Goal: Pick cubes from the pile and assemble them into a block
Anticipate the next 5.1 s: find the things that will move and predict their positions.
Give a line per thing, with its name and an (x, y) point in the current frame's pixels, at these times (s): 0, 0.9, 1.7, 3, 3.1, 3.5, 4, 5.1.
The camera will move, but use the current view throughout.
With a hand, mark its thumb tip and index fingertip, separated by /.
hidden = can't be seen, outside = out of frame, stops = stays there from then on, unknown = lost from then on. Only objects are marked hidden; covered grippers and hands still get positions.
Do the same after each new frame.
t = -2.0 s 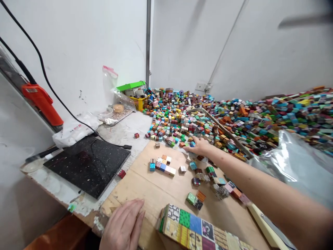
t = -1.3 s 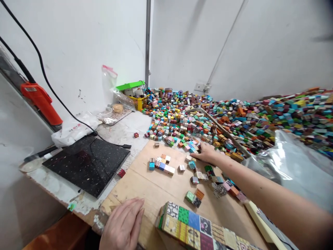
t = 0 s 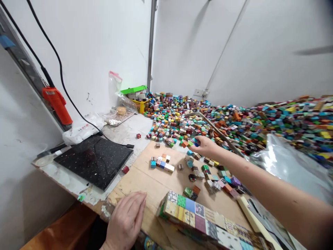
clump of multicolored cubes: (197, 142) (205, 228) (187, 219) (201, 241) stops
small clump of pale patterned cubes: hidden hidden hidden outside outside (175, 207) (198, 213) (198, 213)
left hand: (141, 203)/(147, 195) (194, 234)/(193, 194) (178, 218)/(181, 191) (140, 201)/(143, 187) (142, 202)/(144, 184) (156, 225)/(163, 192) (168, 221)/(182, 201) (183, 223)/(199, 207)
right hand: (190, 147)/(194, 140) (194, 211)/(196, 199) (196, 218)/(188, 189) outside outside (178, 220)/(174, 210) (206, 234)/(211, 199) (235, 168)/(230, 172)

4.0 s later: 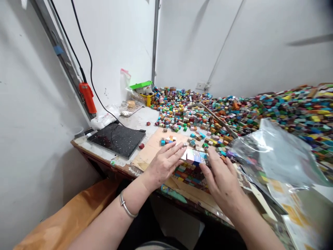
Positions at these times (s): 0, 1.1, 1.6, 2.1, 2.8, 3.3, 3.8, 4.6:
clump of teal and brown cubes: hidden hidden hidden hidden (195, 129) (206, 126) (234, 148) (233, 165)
left hand: (179, 165)/(188, 149) (189, 167)/(199, 154) (191, 166)/(197, 154) (192, 167)/(197, 154) (193, 167)/(196, 154) (191, 165)/(197, 153) (189, 164)/(199, 154) (184, 172)/(190, 154)
right hand: (203, 165)/(207, 149) (228, 141)/(225, 145) (227, 137)/(225, 137) (211, 133)/(215, 134) (193, 136)/(193, 128) (204, 130)/(202, 123) (238, 154)/(230, 132) (235, 176)/(221, 153)

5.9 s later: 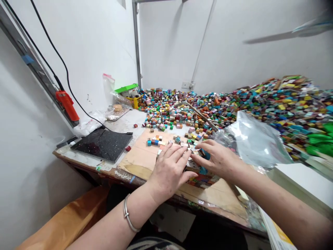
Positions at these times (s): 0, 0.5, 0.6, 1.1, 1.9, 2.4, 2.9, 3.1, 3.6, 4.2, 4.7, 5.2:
small clump of turquoise cubes: hidden hidden hidden hidden hidden hidden (208, 150) (212, 145) (191, 159) (188, 158) (194, 156) (196, 159)
left hand: (192, 176)/(193, 151) (186, 162)/(189, 146) (184, 162)/(187, 146) (181, 163)/(187, 147) (179, 164)/(188, 152) (180, 164)/(188, 151) (180, 164)/(188, 151) (179, 164)/(188, 151) (181, 167)/(187, 151) (182, 163)/(187, 151) (180, 164)/(188, 152) (179, 164)/(190, 154)
right hand: (193, 154)/(195, 150) (200, 154)/(194, 148) (202, 160)/(196, 147) (195, 163)/(193, 152) (196, 164)/(193, 150) (220, 152)/(216, 155) (209, 150)/(206, 149) (212, 144)/(214, 146) (191, 161)/(193, 162) (193, 163)/(192, 160) (196, 165)/(198, 146) (195, 164)/(195, 149)

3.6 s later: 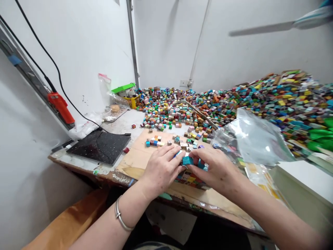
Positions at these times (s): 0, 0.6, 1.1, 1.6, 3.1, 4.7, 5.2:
small clump of turquoise cubes: (190, 161) (187, 160) (193, 158) (196, 161) (200, 161) stops
clump of pink and yellow cubes: hidden hidden hidden hidden (194, 133) hidden (205, 141)
right hand: (190, 163)/(192, 164) (193, 165)/(191, 163) (196, 167)/(198, 147) (195, 166)/(195, 151) (195, 139)/(196, 134) unknown

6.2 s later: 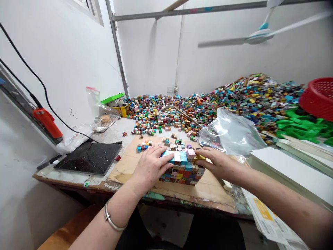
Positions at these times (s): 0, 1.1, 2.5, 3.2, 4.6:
small clump of dark blue cubes: hidden hidden hidden (198, 151) (206, 162)
left hand: (169, 166)/(174, 155) (190, 164)/(191, 154) (189, 167)/(191, 152) (187, 169)/(193, 155) (187, 172)/(191, 154)
right hand: (196, 159)/(190, 155) (193, 157)/(189, 153) (199, 158)/(194, 154) (203, 149)/(199, 151) (208, 163)/(202, 157)

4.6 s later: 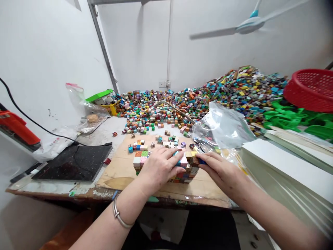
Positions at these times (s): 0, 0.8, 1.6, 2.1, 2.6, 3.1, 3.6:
left hand: (180, 172)/(184, 152) (181, 173)/(183, 153) (194, 171)/(194, 154) (195, 174)/(196, 149) (196, 175)/(197, 150) (198, 168)/(197, 150) (198, 167)/(197, 151)
right hand: (202, 163)/(195, 156) (194, 168)/(199, 151) (205, 174)/(202, 159) unknown

